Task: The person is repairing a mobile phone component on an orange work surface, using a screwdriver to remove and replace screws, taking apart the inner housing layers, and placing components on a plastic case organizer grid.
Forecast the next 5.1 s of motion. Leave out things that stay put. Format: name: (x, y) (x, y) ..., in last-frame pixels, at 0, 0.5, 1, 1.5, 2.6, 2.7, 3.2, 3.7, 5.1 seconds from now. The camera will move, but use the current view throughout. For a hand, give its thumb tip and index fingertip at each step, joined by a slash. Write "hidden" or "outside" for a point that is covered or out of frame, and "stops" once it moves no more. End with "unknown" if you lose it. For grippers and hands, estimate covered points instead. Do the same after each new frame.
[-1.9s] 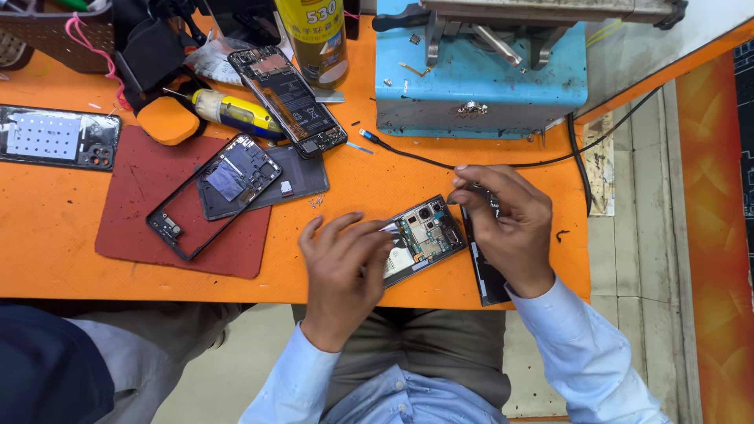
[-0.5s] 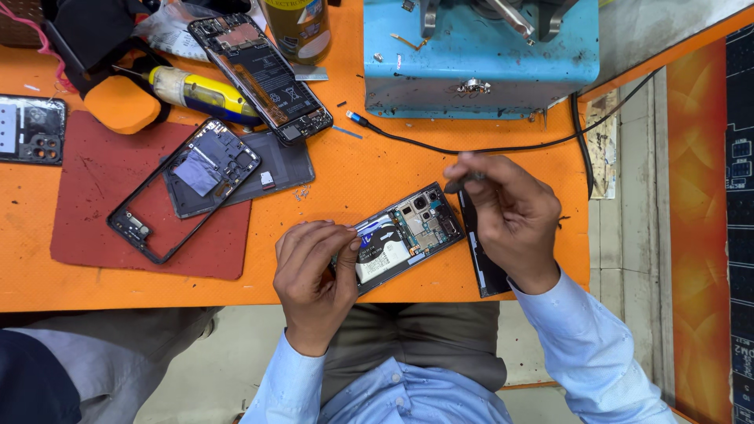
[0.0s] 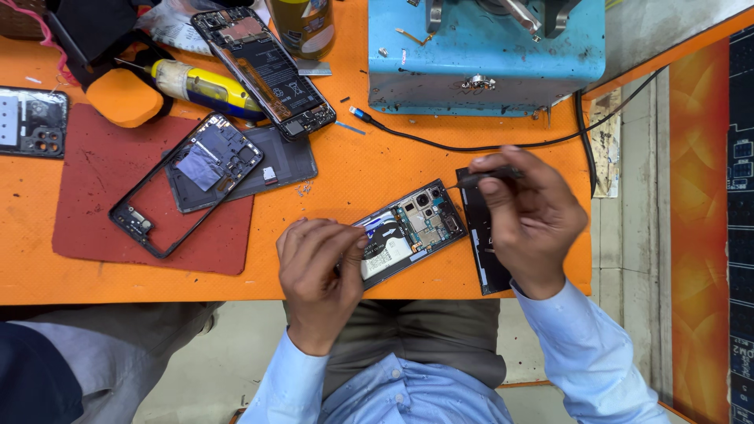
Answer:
gray precision screwdriver: (485, 177) (545, 221) (621, 246) (511, 231) (604, 258) stops
left hand: (362, 235)/(357, 231) (467, 243)/(468, 233) (511, 270)/(499, 228) (402, 274)/(354, 205) (500, 254)/(510, 241) (497, 257)/(504, 234) (453, 276)/(443, 241) (456, 275)/(448, 245) (452, 259)/(451, 248)
right hand: (486, 180)/(502, 150) (555, 220)/(595, 194) (627, 246)/(681, 238) (513, 231)/(550, 221) (614, 253)/(661, 260) (619, 251)/(667, 263) (597, 248)/(607, 242) stops

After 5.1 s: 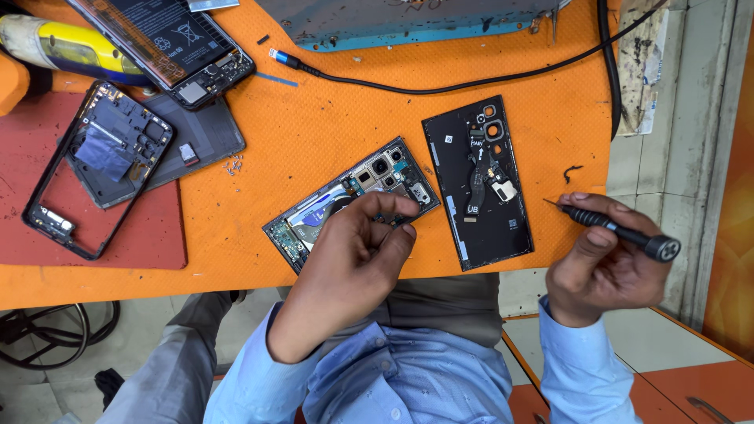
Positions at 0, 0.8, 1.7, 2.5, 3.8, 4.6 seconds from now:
gray precision screwdriver: (615, 230) (539, 161) stops
opened phone with white and blue battery: (350, 205) (342, 216) (329, 219) (325, 219) (341, 214) (346, 194)
small black and silver phone module: (419, 193) (419, 193) (402, 185) (405, 184) (462, 157) (462, 157)
left hand: (408, 236)/(412, 218) (344, 268)/(276, 196) (339, 265)/(269, 203) (339, 268)/(269, 206) (346, 263)/(278, 208) (353, 254)/(279, 214)
right hand: (603, 221)/(620, 203) (549, 141)/(561, 140) (397, 199)/(409, 196) (400, 202)/(415, 213) (474, 256)/(493, 221) (384, 232)/(393, 202)

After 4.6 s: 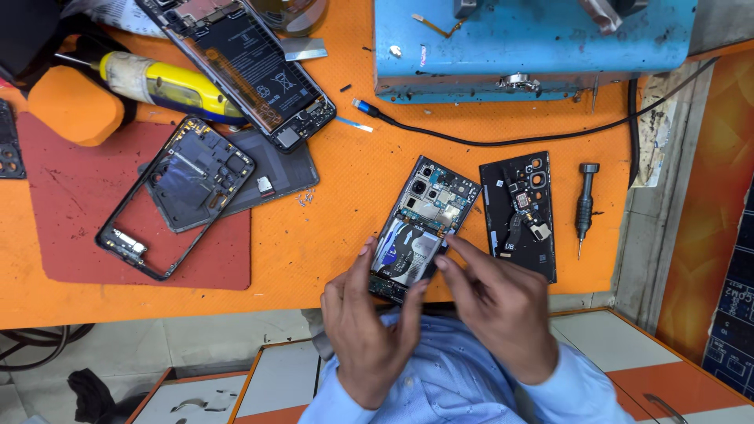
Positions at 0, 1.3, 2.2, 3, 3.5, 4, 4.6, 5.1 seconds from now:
thin pale blue flex cable: hidden hidden hidden (449, 305) (466, 255) (466, 251) (530, 242) (526, 241)
left hand: (420, 282)/(361, 249) (366, 303)/(372, 286) (375, 286)/(363, 265) (435, 312)/(432, 304) (377, 302)/(368, 292) (375, 292)/(364, 290) stops
right hand: (447, 262)/(456, 236) (409, 320)/(398, 283) (417, 309)/(410, 286) (460, 293)/(456, 280) (474, 276)/(481, 266) (452, 276)/(464, 273) (525, 256)/(528, 256) (527, 258)/(530, 260)

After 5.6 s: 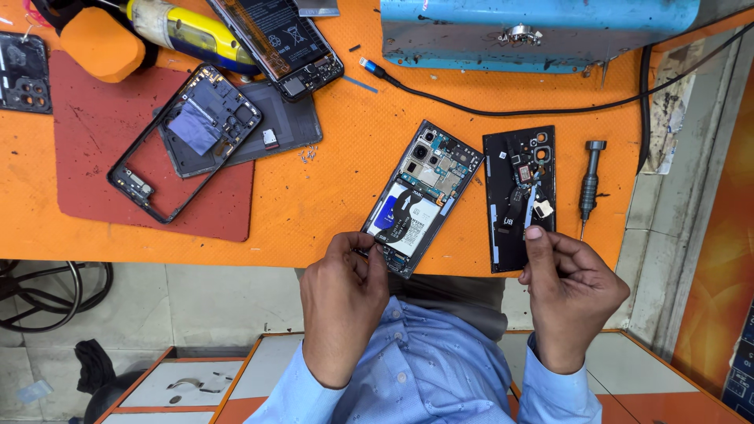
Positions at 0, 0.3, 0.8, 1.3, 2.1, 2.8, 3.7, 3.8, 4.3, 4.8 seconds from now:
gray precision screwdriver: (589, 186) (589, 186) (589, 186) (589, 186) (610, 185) (561, 177) (481, 160) (482, 158) (474, 151) (474, 155)
opened phone with white and blue battery: (422, 199) (422, 199) (422, 199) (422, 199) (436, 203) (432, 222) stops
wide black flex cable: (402, 217) (409, 229) (494, 268) (572, 197) (576, 207) stops
left hand: (376, 250)/(367, 249) (378, 253)/(370, 253) (449, 298)/(444, 288) (422, 338)/(395, 307) (448, 273)/(403, 206) (417, 272)/(390, 203) (412, 272)/(386, 198) stops
right hand: (533, 232)/(536, 237) (521, 240)/(524, 241) (480, 272)/(479, 266) (573, 226)/(587, 219) (603, 182)/(620, 181) (561, 175)/(644, 157) (477, 163)/(511, 157) (478, 157)/(510, 159) (486, 154)/(518, 146) (486, 153)/(517, 149)

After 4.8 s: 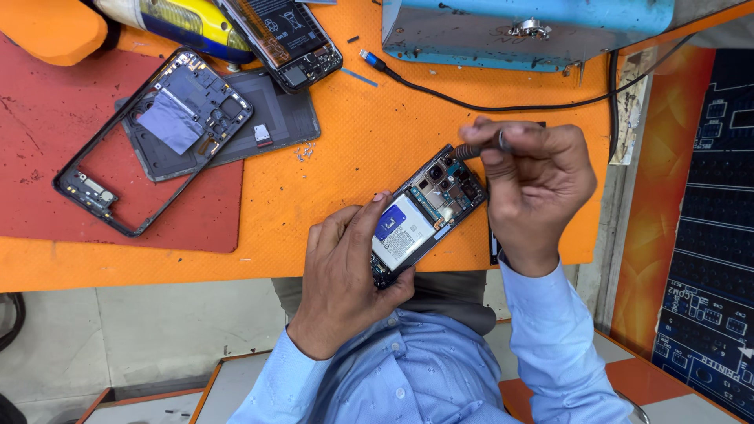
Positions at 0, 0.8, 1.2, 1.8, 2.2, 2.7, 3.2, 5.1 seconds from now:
gray precision screwdriver: (481, 146) (486, 141) (490, 147) (491, 144) (495, 141) (526, 170) (686, 202) (575, 219)
left hand: (404, 268)/(379, 194) (405, 268)/(382, 194) (406, 269)/(383, 194) (406, 268)/(382, 192) (408, 267)/(381, 191) (437, 188)/(431, 173) (508, 210)/(519, 190) unknown
right hand: (482, 145)/(514, 140) (482, 153)/(516, 140) (490, 147)/(523, 145) (492, 149)/(529, 146) (493, 145)/(535, 142) (541, 172)/(604, 163) (676, 204)/(729, 208) (532, 212)/(557, 189)

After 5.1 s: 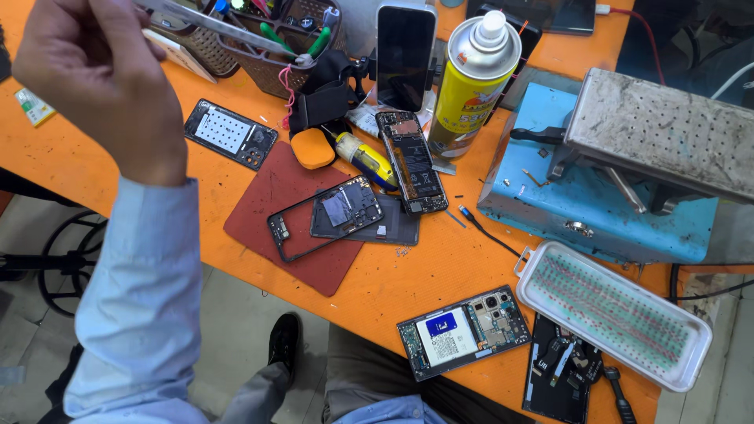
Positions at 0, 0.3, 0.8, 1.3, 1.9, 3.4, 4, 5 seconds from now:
clear plastic case with green grid: (613, 314) (613, 314) (626, 327) (620, 324) (306, 300) (395, 229) outside outside
metal tweezers: (212, 24) (388, 227) outside outside (452, 304) (480, 302) hidden hidden
left hand: outside/(134, 32) (339, 167)/(342, 186) (552, 291)/(539, 275) (545, 280)/(530, 281) (292, 367)/(302, 289) (431, 329)/(421, 240) outside (457, 420)/(484, 355)
right hand: (592, 395)/(623, 383) outside/(554, 382) outside (720, 392)/(726, 382) (418, 331)/(422, 292) (465, 373)/(449, 297) (469, 357)/(468, 347) (521, 373)/(533, 374)

